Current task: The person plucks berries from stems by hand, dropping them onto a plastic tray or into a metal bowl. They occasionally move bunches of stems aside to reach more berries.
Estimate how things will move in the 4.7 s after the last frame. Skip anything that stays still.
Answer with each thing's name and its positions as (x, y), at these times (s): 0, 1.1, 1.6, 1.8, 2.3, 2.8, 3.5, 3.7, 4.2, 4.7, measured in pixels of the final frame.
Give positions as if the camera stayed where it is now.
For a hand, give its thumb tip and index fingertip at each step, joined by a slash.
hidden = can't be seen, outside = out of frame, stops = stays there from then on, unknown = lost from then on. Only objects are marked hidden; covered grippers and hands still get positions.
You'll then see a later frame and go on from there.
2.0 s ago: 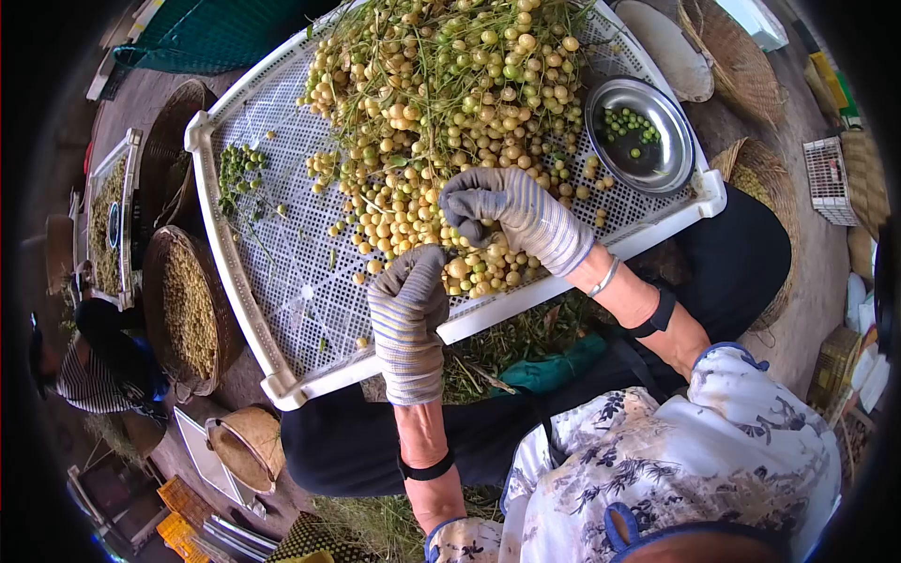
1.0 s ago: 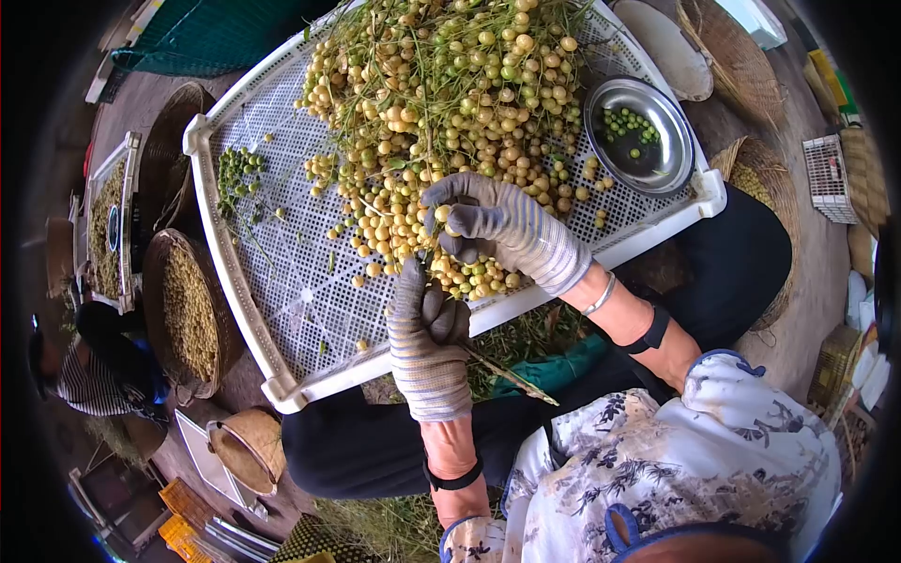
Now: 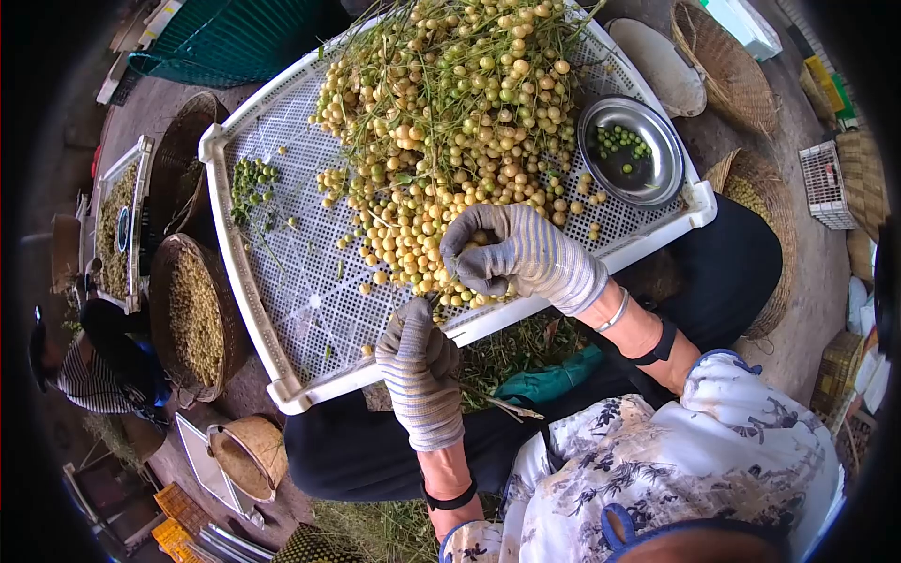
small green berry sprig: hidden hidden (348, 10) (382, 161) (421, 312) (434, 296) (440, 296) (449, 293) (457, 303) (459, 300)

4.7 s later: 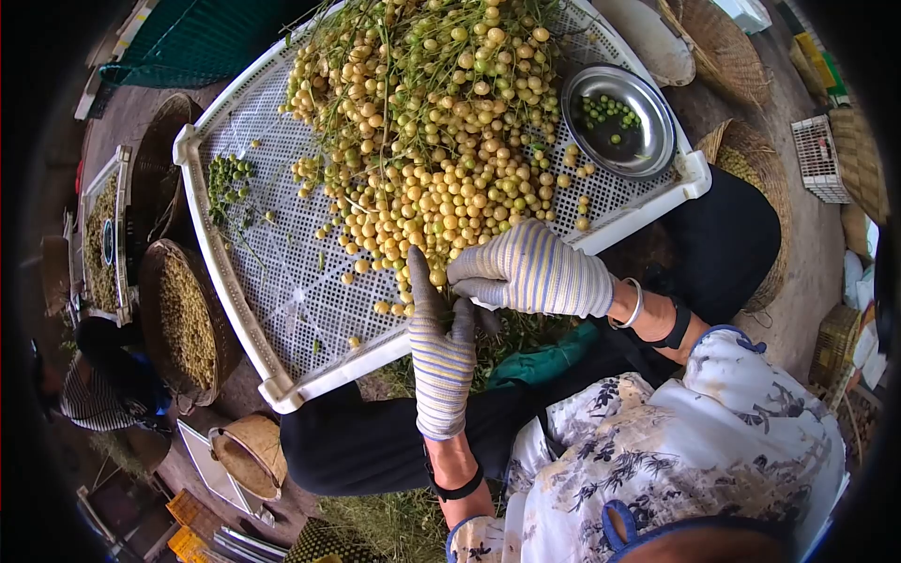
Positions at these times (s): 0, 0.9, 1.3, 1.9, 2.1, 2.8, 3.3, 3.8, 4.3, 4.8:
small green berry sprig: (442, 286) (466, 248) (475, 259) (468, 254) (465, 253) (468, 265) (462, 274) (458, 280) (403, 284) hidden
left hand: (462, 305)/(414, 250) (466, 269)/(463, 228) (487, 261)/(469, 250) (474, 254)/(472, 257) (472, 260)/(472, 267) (481, 272)/(478, 278) (469, 279)/(470, 268) (467, 285)/(472, 295) (388, 293)/(411, 288) (367, 308)/(387, 280)
right hand: (468, 295)/(457, 274) (549, 202)/(519, 173) (489, 261)/(468, 223) (483, 260)/(465, 239) (492, 241)/(475, 235) (488, 269)/(472, 248) (540, 188)/(505, 200) (503, 194)/(486, 198) (444, 221)/(433, 179) outside

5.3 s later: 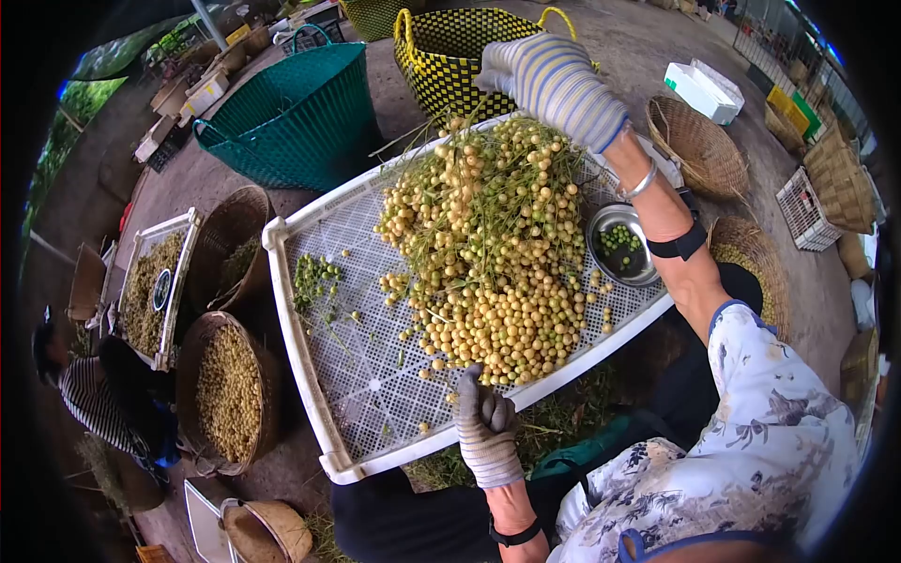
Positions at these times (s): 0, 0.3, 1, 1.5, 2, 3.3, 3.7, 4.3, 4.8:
stem bunch with green and yellow berries: (462, 148) (487, 202) (503, 314) (482, 327) (487, 340) (482, 345) (477, 350) (477, 338) (482, 336)
left hand: (466, 382)/(479, 368) (485, 373)/(506, 360) (495, 339)/(504, 329) (496, 341)/(490, 339) (483, 363)/(493, 368) (489, 357)/(494, 359) (487, 357)/(485, 359) (495, 342)/(496, 353) (491, 343)/(501, 346)
right hand: (478, 79)/(493, 75) (496, 149)/(494, 137) (566, 415)/(546, 393) (512, 363)/(486, 346) (479, 304)/(481, 295) (504, 323)/(491, 328) (508, 318)/(498, 327) (492, 347)/(484, 326) (499, 322)/(486, 322)

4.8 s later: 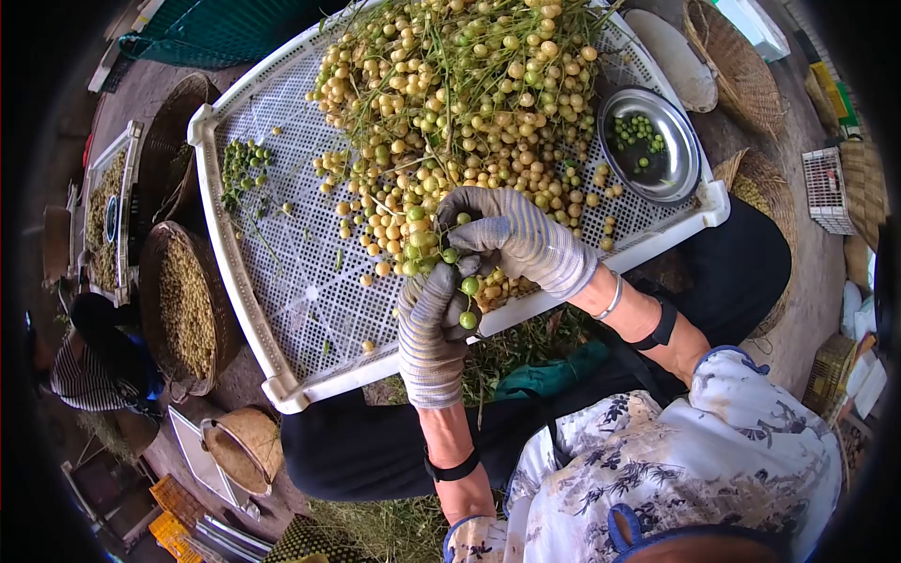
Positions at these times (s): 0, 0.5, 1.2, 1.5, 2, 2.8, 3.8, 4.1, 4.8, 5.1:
stem bunch with green and yellow berries: (431, 256) (409, 257) (439, 270) (453, 269) (455, 274) (473, 286) (475, 289) (460, 280) (438, 262) (425, 269)
left hand: (443, 268)/(459, 270) (419, 271)/(424, 274) (450, 287)/(439, 272) (452, 282)/(444, 266) (451, 290)/(449, 279) (472, 294)/(469, 298) (463, 299)/(460, 288) (438, 295)/(444, 280) (438, 278)/(442, 274) (421, 289)/(433, 278)
right hand: (456, 238)/(439, 233) (459, 198)/(451, 173) (447, 259)/(429, 245) (448, 255)/(438, 246) (443, 254)/(429, 239) (450, 283)/(431, 275) (477, 273)/(454, 264) (482, 207)/(462, 205) (453, 235)/(441, 231) (478, 197)/(462, 204)

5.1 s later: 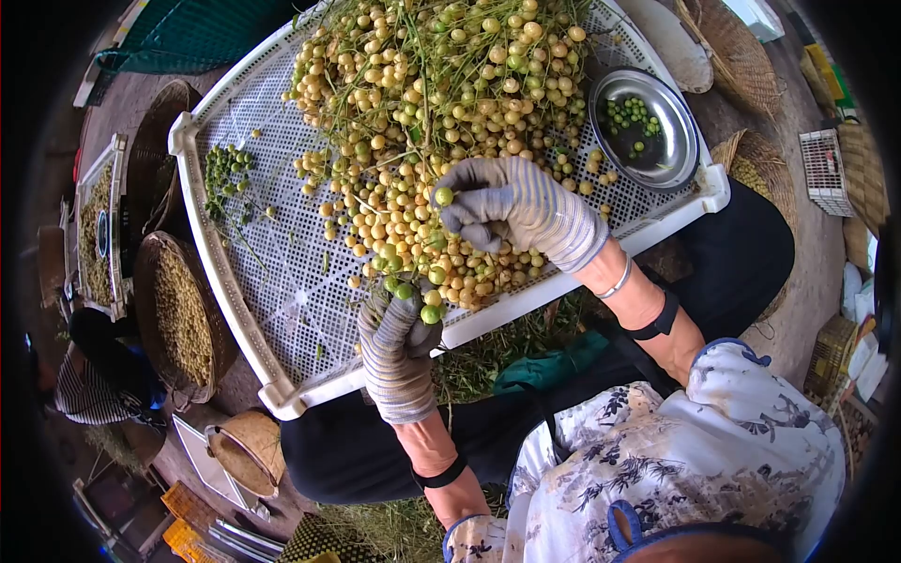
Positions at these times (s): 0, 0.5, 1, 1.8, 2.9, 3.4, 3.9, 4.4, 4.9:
stem bunch with green and yellow berries: (408, 273) (395, 273) (395, 280) (416, 265) (449, 258) (435, 268) (446, 257) (456, 253) (485, 239)
left hand: (406, 294)/(418, 281) (402, 285)/(407, 275) (390, 284)/(405, 274) (422, 269)/(420, 261) (455, 268)/(447, 261) (446, 266)/(442, 282) (467, 277)/(456, 255) (468, 251)/(464, 251) (492, 240)/(496, 268)
right hand: (460, 195)/(444, 202) (453, 237)/(439, 248) (463, 203)/(453, 189) (467, 281)/(456, 262) (490, 204)/(467, 210) (473, 242)/(463, 227) (470, 252)/(467, 242) (507, 229)/(506, 216) (541, 230)/(530, 222)

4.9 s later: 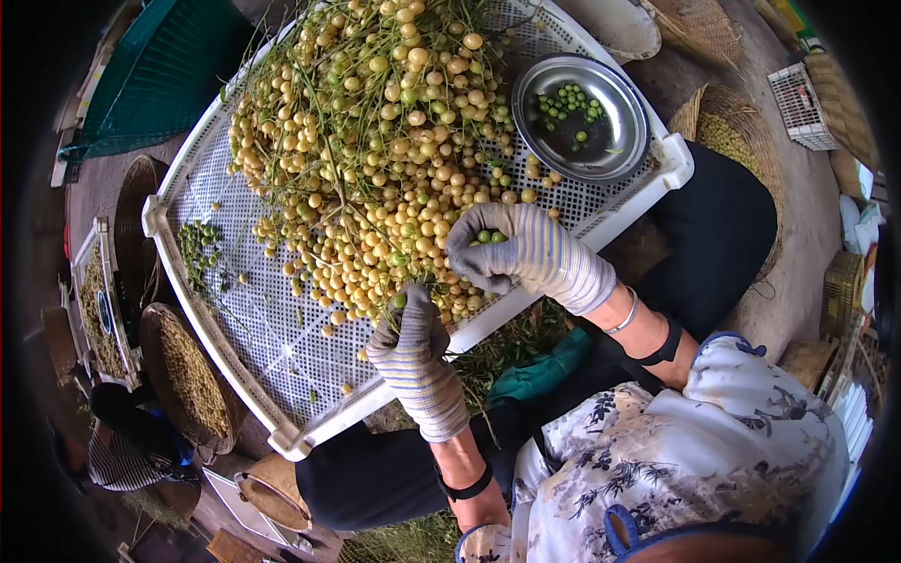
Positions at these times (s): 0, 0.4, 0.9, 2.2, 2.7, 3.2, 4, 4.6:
stem bunch with green and yellow berries: (410, 287) (460, 258) (494, 259) (502, 279) outside hidden hidden hidden
thin brown twig with yellow berries: hidden hidden hidden hidden hidden (342, 238) (408, 390) (401, 360)
left hand: (414, 288)/(427, 311) (458, 260)/(474, 290) (506, 264)/(498, 249) (514, 284)/(512, 279) outside/(242, 544) outside (357, 364)/(364, 344) (384, 341)/(396, 336)
right hand: (460, 268)/(455, 257) (506, 239)/(490, 231) (513, 251)/(493, 232) (545, 235)/(521, 234) (557, 117)/(551, 90) (359, 263)/(376, 244) (461, 367)/(443, 365) (373, 323)/(375, 311)

